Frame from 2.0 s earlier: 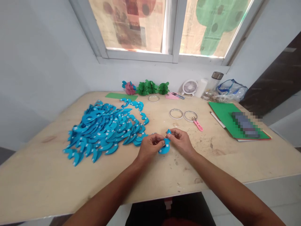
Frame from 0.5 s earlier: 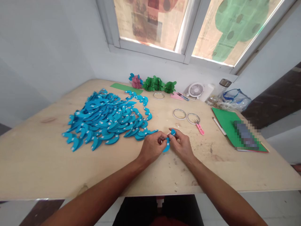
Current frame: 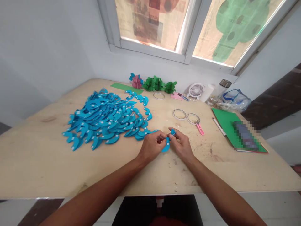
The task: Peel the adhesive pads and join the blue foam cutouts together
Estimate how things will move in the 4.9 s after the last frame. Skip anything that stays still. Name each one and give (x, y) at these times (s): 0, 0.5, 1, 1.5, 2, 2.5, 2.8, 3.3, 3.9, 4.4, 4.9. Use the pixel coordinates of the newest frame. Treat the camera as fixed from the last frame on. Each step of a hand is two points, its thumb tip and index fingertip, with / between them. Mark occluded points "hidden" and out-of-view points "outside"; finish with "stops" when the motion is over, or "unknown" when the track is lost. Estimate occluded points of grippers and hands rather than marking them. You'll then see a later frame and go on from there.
joined blue foam cutouts: (168, 142) (168, 142) (168, 142) (169, 142) (169, 142) (169, 140) (168, 137) (168, 137) (168, 138) (167, 135) (167, 135)
left hand: (165, 140)/(167, 141) (165, 140)/(168, 140) (167, 140)/(168, 140) (166, 142)/(168, 141) (168, 143)/(168, 141) (168, 142)/(167, 138) (167, 137)/(165, 137) (169, 138)/(166, 137) (169, 138)/(166, 139) (166, 134)/(164, 137) (167, 135)/(164, 136)
right hand: (170, 136)/(168, 130) (170, 136)/(167, 131) (169, 136)/(167, 134) (172, 133)/(168, 134) (172, 132)/(169, 134) (177, 130)/(173, 137) (171, 134)/(168, 137) (167, 139)/(171, 142) (168, 138)/(173, 144) (167, 139)/(167, 142) (167, 138)/(168, 142)

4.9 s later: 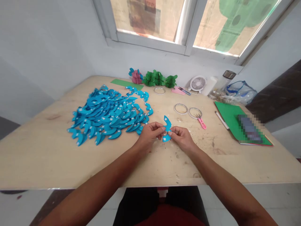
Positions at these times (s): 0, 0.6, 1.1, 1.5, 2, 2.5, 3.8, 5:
joined blue foam cutouts: (167, 129) (167, 128) (171, 124) (172, 123) stops
left hand: (167, 129)/(165, 131) (167, 127)/(164, 129) (170, 131)/(169, 128) (172, 136)/(172, 129) (172, 136)/(173, 129) (172, 136)/(173, 130) (169, 133)/(171, 125) (169, 132)/(169, 129)
right hand: (168, 132)/(169, 136) (167, 134)/(168, 137) (173, 129)/(173, 132) (174, 128)/(174, 132) (175, 128)/(173, 131) (175, 127)/(174, 131) (175, 128)/(172, 129) (172, 128)/(171, 132)

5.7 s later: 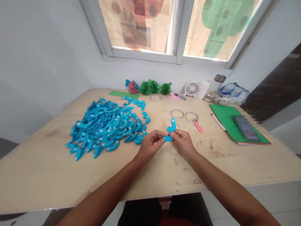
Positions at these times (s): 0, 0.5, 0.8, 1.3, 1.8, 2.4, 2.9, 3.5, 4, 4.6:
joined blue foam cutouts: (171, 131) (172, 134) (173, 136) (174, 137) (175, 138) (171, 131) (168, 136) (168, 137) (169, 138) (164, 143)
left hand: (166, 140)/(166, 138) (167, 143)/(168, 140) (167, 144)/(168, 141) (168, 145)/(169, 142) (168, 146)/(171, 144) (166, 139)/(168, 137) (166, 138)/(167, 133) (165, 139)/(167, 137) (166, 140)/(168, 138) (166, 138)/(161, 141)
right hand: (170, 134)/(170, 138) (173, 131)/(173, 135) (176, 128)/(174, 131) (178, 127)/(175, 130) (177, 127)/(176, 131) (172, 132)/(172, 135) (169, 135)/(170, 140) (168, 136)/(168, 139) (168, 137)/(170, 141) (163, 142)/(168, 147)

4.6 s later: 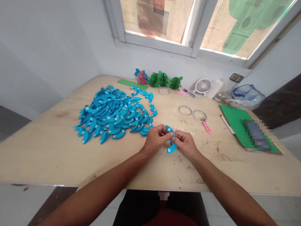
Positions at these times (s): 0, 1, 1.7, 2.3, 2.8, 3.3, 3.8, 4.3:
joined blue foam cutouts: (172, 139) (171, 140) (170, 140) (178, 129) (177, 128) stops
left hand: (174, 134)/(168, 137) (171, 130)/(168, 134) (169, 127)/(167, 134) (174, 139)/(174, 135) (174, 136)/(175, 133) (174, 137)/(177, 133) (172, 137)/(176, 133) (175, 138)/(176, 133)
right hand: (171, 138)/(175, 143) (169, 139)/(176, 145) (169, 139)/(175, 145) (178, 129)/(180, 135) (178, 129)/(178, 132) stops

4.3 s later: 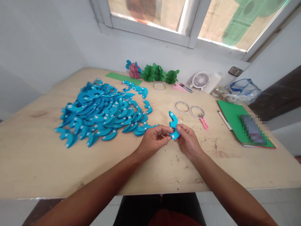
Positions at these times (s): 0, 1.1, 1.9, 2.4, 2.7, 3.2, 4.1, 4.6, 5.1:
left hand: (172, 138)/(174, 133) (169, 136)/(172, 131) (168, 137)/(170, 137) (170, 135)/(169, 135) (170, 135)/(169, 135) (170, 135)/(168, 135) (167, 134)/(168, 135) (167, 134)/(167, 136) (165, 134)/(167, 137)
right hand: (177, 127)/(175, 130) (172, 131)/(172, 135) (170, 133)/(171, 138) (169, 134)/(171, 139) (171, 133)/(171, 139) (169, 136)/(170, 138) (171, 131)/(172, 137) stops

